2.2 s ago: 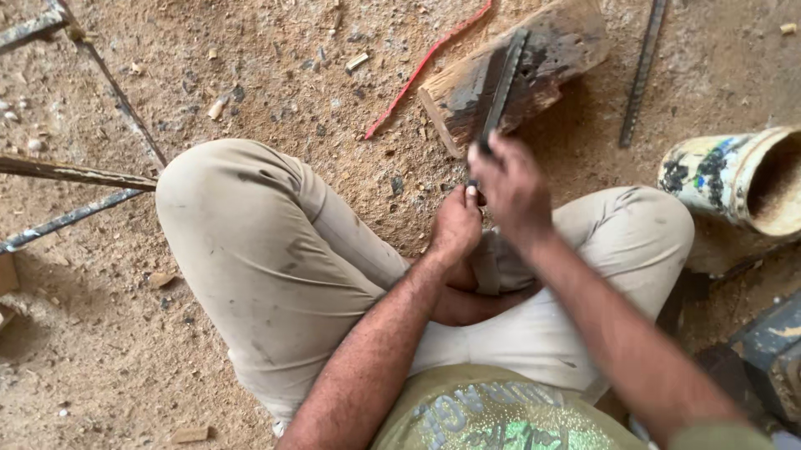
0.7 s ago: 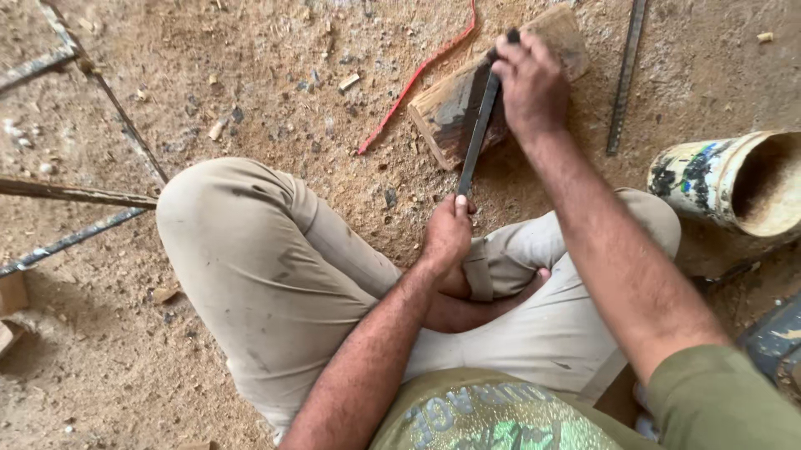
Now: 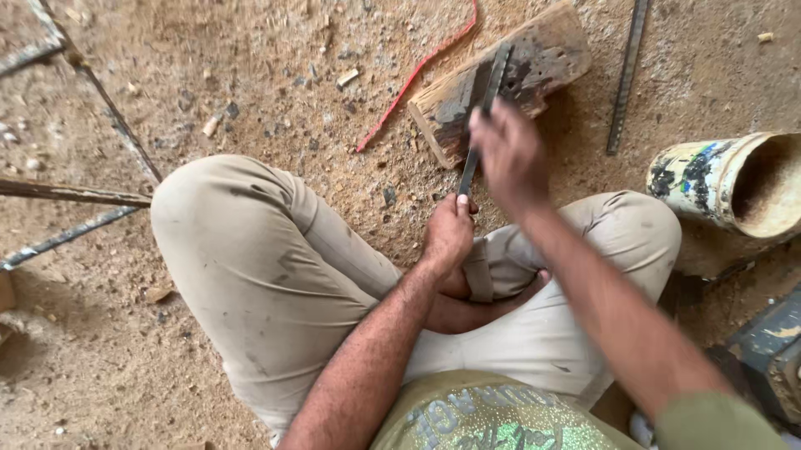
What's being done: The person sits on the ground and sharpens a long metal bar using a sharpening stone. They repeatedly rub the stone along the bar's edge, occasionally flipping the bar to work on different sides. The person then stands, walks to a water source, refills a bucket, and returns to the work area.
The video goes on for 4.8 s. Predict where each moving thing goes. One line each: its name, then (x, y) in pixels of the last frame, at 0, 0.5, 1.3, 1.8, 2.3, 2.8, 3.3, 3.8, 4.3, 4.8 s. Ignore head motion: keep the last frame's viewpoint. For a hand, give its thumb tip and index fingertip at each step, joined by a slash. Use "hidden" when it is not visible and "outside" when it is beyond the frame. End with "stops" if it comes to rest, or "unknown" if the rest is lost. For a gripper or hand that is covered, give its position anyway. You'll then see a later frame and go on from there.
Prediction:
long flat metal bar: (484, 115) (487, 134) (479, 128) (482, 128) (490, 132) (494, 133) (497, 122) (495, 126) stops
dark rectangular sharpening stone: (488, 112) (509, 67) (572, 159) (726, 199) (734, 192) (743, 184) (497, 168) (491, 176) (514, 128) (532, 70)
right hand: (483, 126)/(485, 113) (500, 94)/(503, 80) (613, 142)/(582, 121) (752, 197)/(739, 173) (736, 171)/(755, 155) (747, 174)/(722, 160) (484, 180)/(486, 165) (493, 168)/(488, 163) (509, 137)/(504, 119) (516, 86)/(522, 74)

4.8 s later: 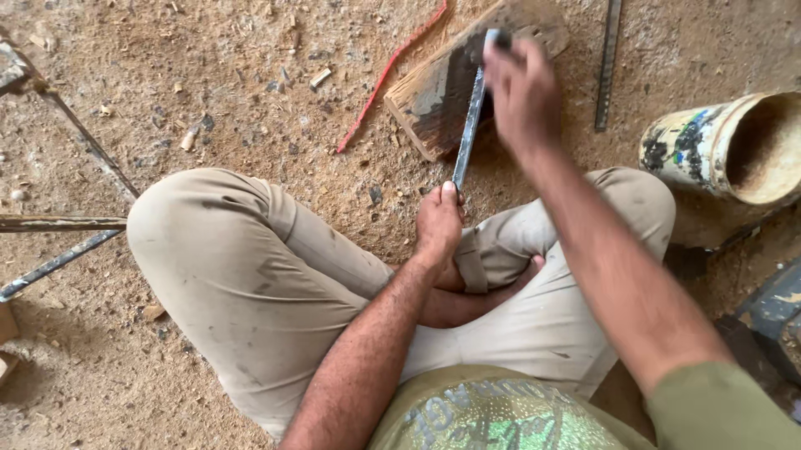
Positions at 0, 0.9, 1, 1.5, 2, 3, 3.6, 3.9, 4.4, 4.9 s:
dark rectangular sharpening stone: (503, 45) (494, 81) (505, 19) (498, 53) (483, 126) (489, 109) (489, 112) (502, 19) (488, 113) (487, 148)
right hand: (488, 63)/(494, 50) (484, 107)/(480, 98) (492, 45)/(492, 29) (487, 91)/(484, 79) (477, 141)/(467, 131) (484, 120)/(476, 107) (484, 124)/(479, 112) (495, 57)/(492, 49) (484, 128)/(478, 118) (478, 148)/(471, 134)

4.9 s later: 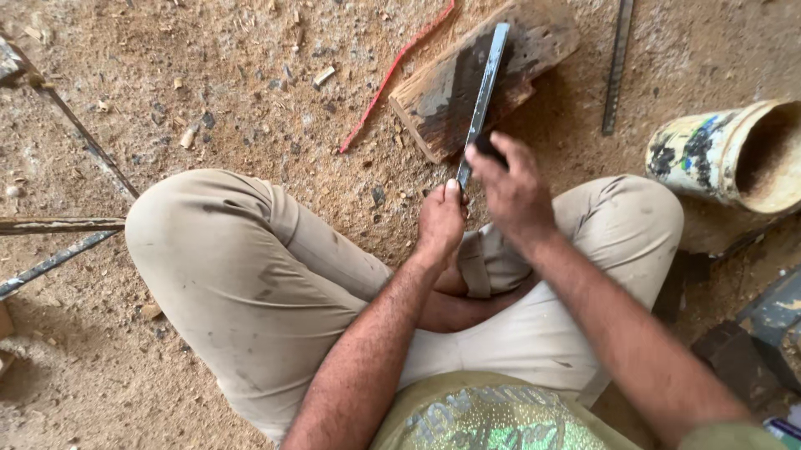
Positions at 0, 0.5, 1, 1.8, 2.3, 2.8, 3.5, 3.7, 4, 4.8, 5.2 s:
dark rectangular sharpening stone: (488, 149) (483, 137) (500, 68) (491, 120) (488, 144) (493, 114) (483, 147) (509, 11) (482, 141) (502, 51) (485, 133)
right hand: (479, 149)/(473, 134) (479, 140)/(473, 129) (491, 94)/(484, 79) (480, 126)/(474, 111) (477, 151)/(471, 136) (486, 122)/(482, 103) (475, 148)/(470, 133) (499, 41)/(499, 23) (476, 146)/(469, 132) (492, 90)/(497, 76) (474, 149)/(466, 131)

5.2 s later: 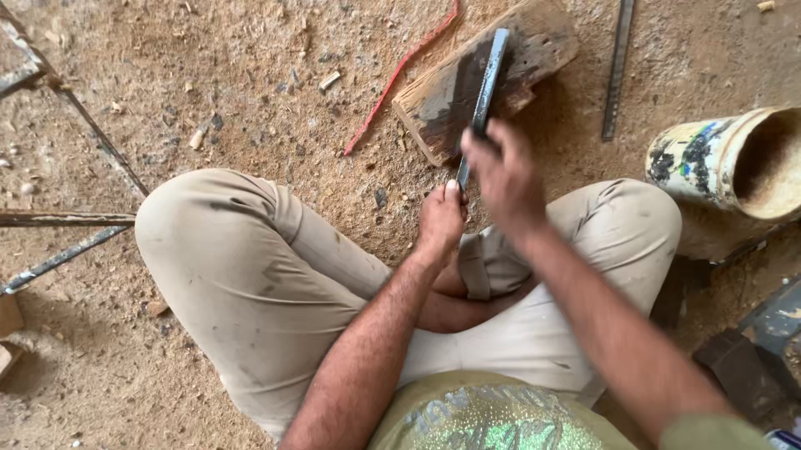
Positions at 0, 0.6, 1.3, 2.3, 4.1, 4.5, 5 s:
long flat metal bar: (483, 106) (481, 107) (459, 92) (368, 192) (458, 143) (486, 107) (491, 101)
dark rectangular sharpening stone: (483, 139) (483, 153) (519, 49) (539, 87) hidden (467, 158) (454, 161)
left hand: (452, 183)/(464, 201) (451, 185)/(463, 201) (443, 177)/(455, 192) (326, 224)/(321, 222) (394, 206)/(381, 201) (435, 176)/(421, 176) (428, 176)/(423, 171)
right hand: (472, 154)/(465, 136) (475, 159)/(468, 142) (507, 57)/(519, 33) (408, 164)/(399, 157) (734, 163)/(756, 132) (479, 171)/(468, 130) (457, 164)/(445, 140)

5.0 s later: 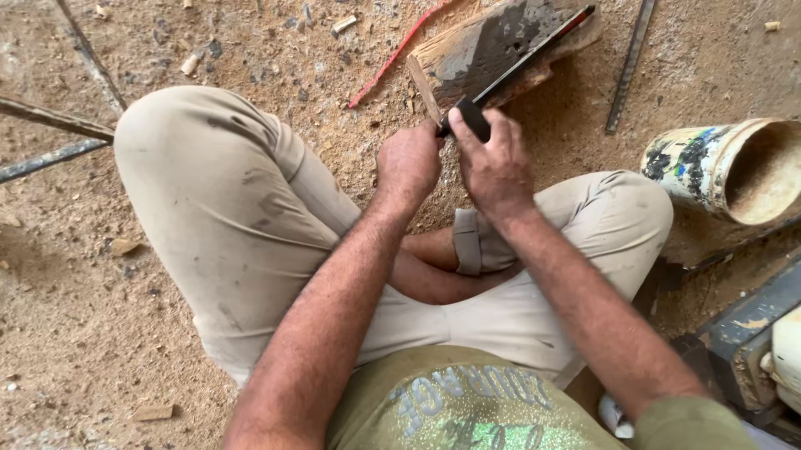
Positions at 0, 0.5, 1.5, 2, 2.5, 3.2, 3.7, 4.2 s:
dark rectangular sharpening stone: (472, 120) (493, 103) (501, 91) (488, 103) (485, 112) (579, 23) (544, 44) (540, 51)
right hand: (467, 132)/(460, 104) (476, 125)/(481, 98) (484, 97)/(509, 93) (474, 114)/(489, 82) (469, 130)/(468, 96) (555, 48)/(564, 10) (528, 65)/(532, 31) (525, 73)/(546, 56)

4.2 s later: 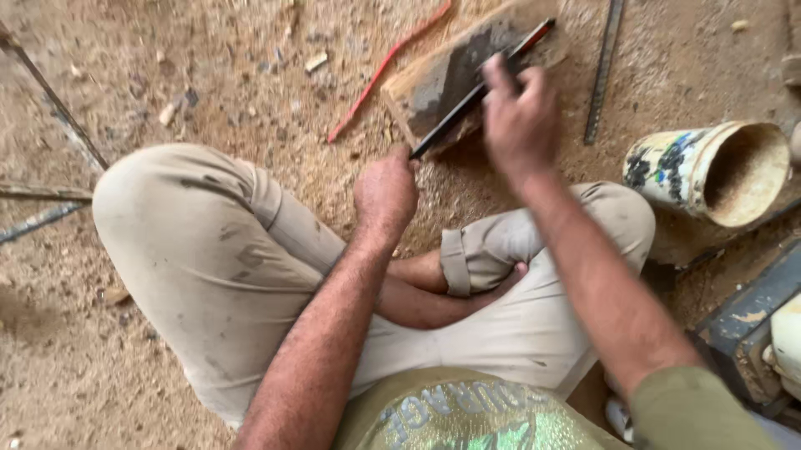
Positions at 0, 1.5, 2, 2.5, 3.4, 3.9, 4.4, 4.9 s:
long flat metal bar: (469, 103) (410, 158) (414, 150) (402, 155) (417, 144) (402, 148) (451, 128) (452, 128)
dark rectangular sharpening stone: (504, 75) (401, 179) (405, 173) (446, 130) (415, 164) (439, 134) (713, 251) (663, 314)
left hand: (417, 167)/(405, 155) (322, 227)/(316, 213) (376, 193)/(362, 194) (367, 192)/(364, 184) (362, 192)/(361, 182) (372, 191)/(362, 188) (394, 179)/(388, 179) (394, 182)/(390, 177)
right hand: (495, 93)/(515, 74) (398, 212)/(388, 177) (399, 206)/(392, 169) (433, 144)/(453, 142) (405, 198)/(397, 166) (427, 158)/(427, 128) (705, 262)/(745, 249) (654, 318)/(679, 311)

